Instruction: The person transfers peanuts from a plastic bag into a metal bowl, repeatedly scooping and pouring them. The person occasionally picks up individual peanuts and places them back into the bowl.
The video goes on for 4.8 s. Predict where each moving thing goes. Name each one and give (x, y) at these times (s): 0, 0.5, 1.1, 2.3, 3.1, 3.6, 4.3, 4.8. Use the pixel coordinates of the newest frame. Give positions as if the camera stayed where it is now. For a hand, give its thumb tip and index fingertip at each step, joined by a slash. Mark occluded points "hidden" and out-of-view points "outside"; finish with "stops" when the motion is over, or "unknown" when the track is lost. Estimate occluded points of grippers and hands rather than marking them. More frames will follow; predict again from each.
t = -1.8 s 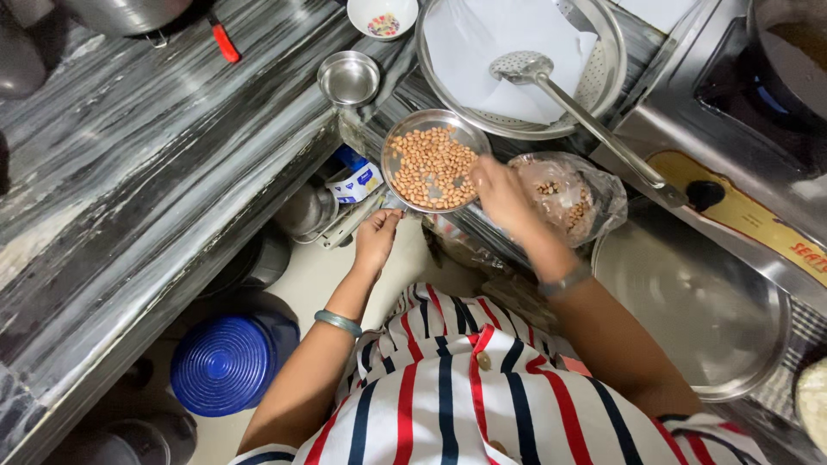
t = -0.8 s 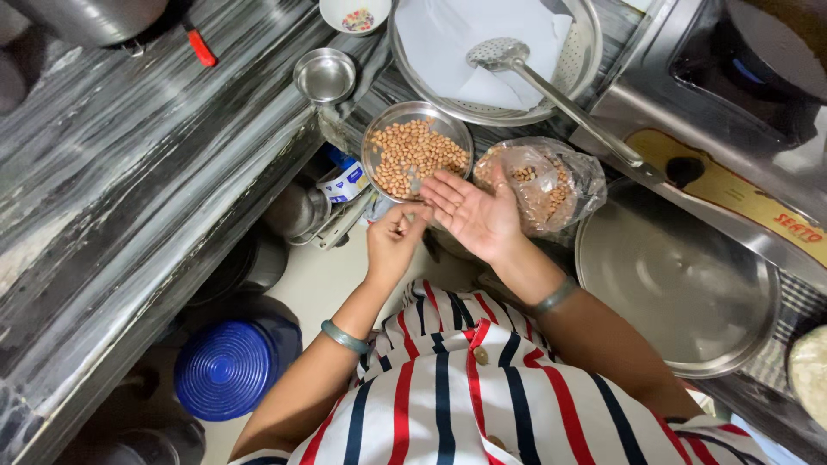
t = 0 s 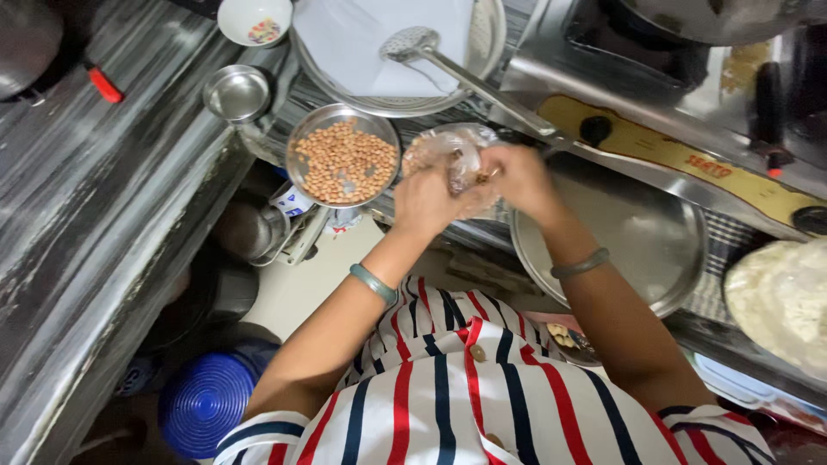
clear plastic bag of peanuts: (455, 168) (435, 176) (432, 176) (430, 175) (434, 175) (429, 180) stops
left hand: (475, 189)/(451, 167) (396, 204)/(388, 211) (391, 206)/(382, 213) (398, 208)/(389, 212) (397, 207)/(387, 213) (401, 200)/(391, 208) (401, 197)/(392, 203) (418, 190)/(411, 166)
right hand: (495, 171)/(488, 171) (454, 190)/(445, 177) (459, 166)/(446, 165) (431, 205)/(439, 172) (426, 197)/(422, 174) (441, 154)/(429, 155) (452, 148)/(425, 161) (457, 140)/(424, 165)

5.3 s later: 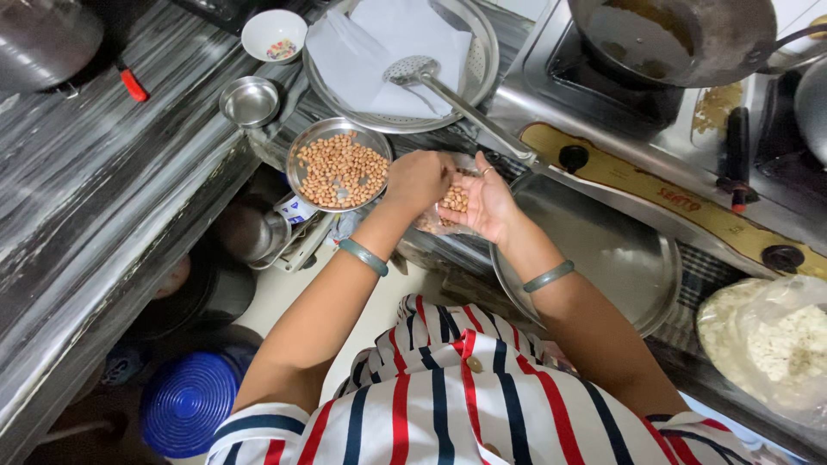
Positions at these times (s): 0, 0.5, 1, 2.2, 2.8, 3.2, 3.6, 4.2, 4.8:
clear plastic bag of peanuts: (450, 194) (440, 192) (429, 191) stops
handful of peanuts: (455, 199) (440, 177) (423, 153) hidden hidden hidden hidden hidden hidden
left hand: (449, 172)/(445, 173) (439, 180)/(440, 175) (386, 228)/(379, 231) (326, 215)/(323, 225) (315, 224)/(311, 228) (313, 226)/(308, 237) (307, 228)/(308, 234) (314, 224)/(306, 233) (315, 217)/(309, 233)
right hand: (480, 150)/(439, 181) (495, 153)/(486, 163) (435, 120)/(409, 127) (394, 176)/(386, 173) (385, 175)/(383, 177) (385, 176)/(379, 167) (362, 197)/(338, 178) (372, 156)/(363, 152) (396, 187)/(393, 163)

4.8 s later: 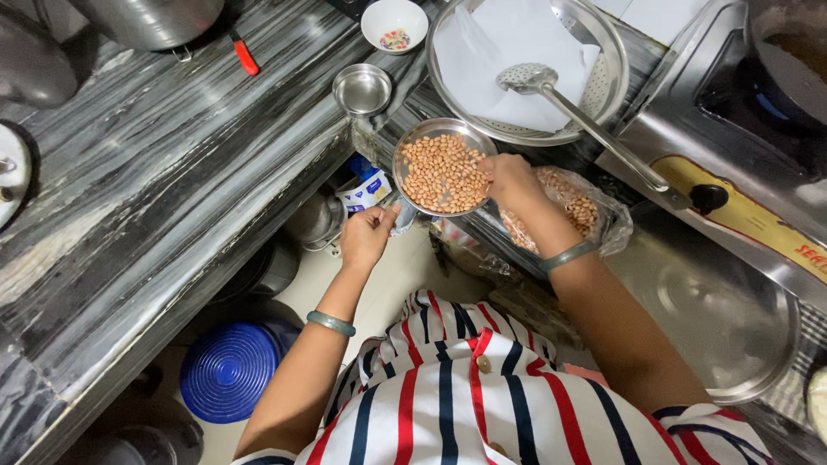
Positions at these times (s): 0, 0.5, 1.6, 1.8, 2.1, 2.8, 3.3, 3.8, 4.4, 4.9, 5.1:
left hand: (398, 210)/(388, 225) (401, 214)/(394, 217) (400, 213)/(393, 222) (402, 214)/(394, 222) (405, 212)/(397, 219) (411, 203)/(406, 205) (415, 205)/(408, 209) (415, 201)/(408, 202) (392, 214)/(390, 217) (391, 215)/(405, 227) (390, 213)/(414, 226)
right hand: (480, 192)/(480, 167) (460, 193)/(458, 174) (466, 157)/(453, 149) (476, 147)/(470, 145) (482, 187)/(481, 172) (490, 190)/(470, 172) (454, 167)/(433, 155) (449, 167)/(446, 166) (408, 165)/(419, 163) (428, 158)/(425, 151) (416, 217)/(412, 213)

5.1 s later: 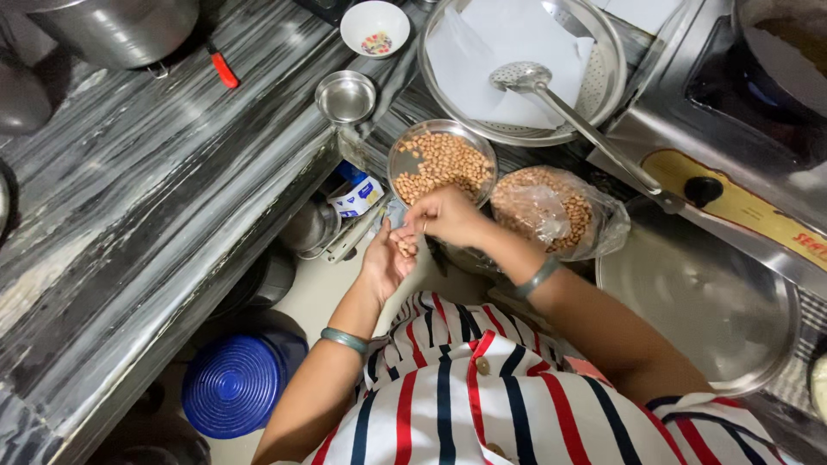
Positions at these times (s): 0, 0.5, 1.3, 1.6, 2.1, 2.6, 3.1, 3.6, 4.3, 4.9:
clear plastic bag of peanuts: (558, 212) (558, 212) (558, 212) (558, 212) (558, 212) (558, 212) (558, 212) (558, 212) (558, 212) (546, 201)
few loose peanuts: (404, 248) (399, 260) (400, 255) (404, 255) (428, 256) (422, 262) (417, 260) (410, 260) hidden hidden
left hand: (386, 219)/(411, 231) (397, 231)/(411, 232) (394, 230)/(410, 236) (397, 230)/(412, 236) (428, 227)/(439, 239) (424, 243)/(437, 241) (418, 242)/(430, 239) (409, 237)/(421, 239) (431, 230)/(450, 237) (523, 225)/(511, 205)
right hand: (414, 223)/(409, 219) (427, 189)/(422, 188) (425, 183)/(424, 181) (451, 142)/(451, 148) (436, 229)/(426, 214) (466, 181)/(447, 164) (434, 153)/(430, 155) (437, 159)/(440, 157) (444, 253)/(440, 243) (540, 209)/(534, 196)

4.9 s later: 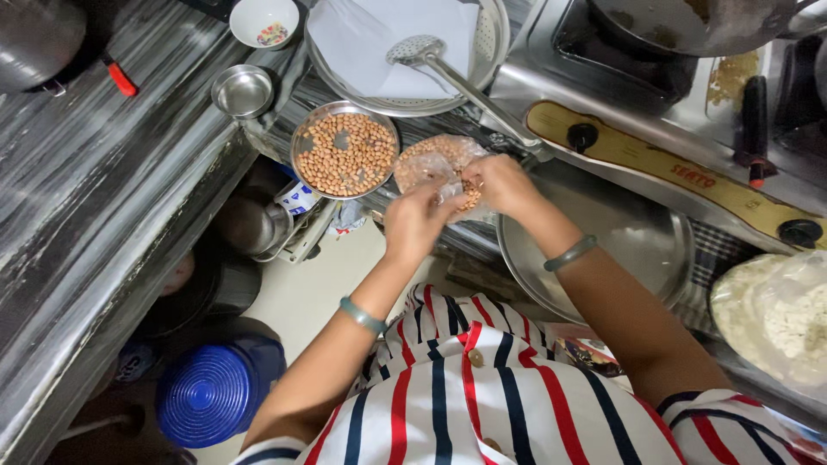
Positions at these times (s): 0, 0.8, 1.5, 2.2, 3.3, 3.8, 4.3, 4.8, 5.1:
clear plastic bag of peanuts: (443, 176) (440, 184) (436, 186) (439, 188) (439, 180) (434, 188) (470, 181) stops
handful of peanuts: hidden hidden hidden hidden (447, 177) (449, 169) (386, 153) hidden hidden
left hand: (453, 204)/(441, 186) (401, 196)/(388, 209) (402, 199)/(390, 214) (407, 193)/(395, 208) (405, 188)/(396, 201) (419, 208)/(409, 215) (415, 236)/(406, 223) (364, 217)/(365, 221) (360, 220)/(362, 224)
right hand: (474, 187)/(467, 175) (444, 207)/(443, 180) (432, 200)/(428, 173) (432, 193)/(428, 182) (464, 155)/(438, 160) (467, 144)/(439, 142) (402, 104)/(367, 136) (393, 154)/(375, 141) (372, 179)/(351, 168)

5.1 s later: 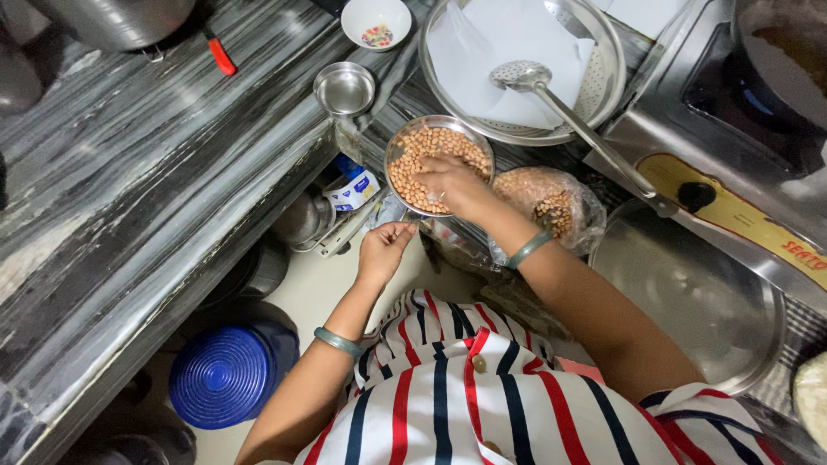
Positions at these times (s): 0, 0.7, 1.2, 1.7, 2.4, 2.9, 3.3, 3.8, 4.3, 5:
left hand: (412, 229)/(413, 232) (405, 222)/(406, 221) (453, 231)/(450, 231) (497, 205)/(495, 204) (490, 209)/(487, 210) (478, 228)/(475, 231) (493, 228)/(489, 229) (494, 223)/(484, 225) (507, 207)/(497, 211) (508, 195)/(499, 198)
right hand: (431, 190)/(413, 177) (484, 160)/(470, 156) (509, 169)/(502, 165) (529, 215)/(525, 188) (537, 222)/(545, 208) (487, 240)/(487, 230) (501, 237)/(514, 200) (509, 216)/(502, 195) (530, 174)/(523, 182) (553, 180)/(535, 171)

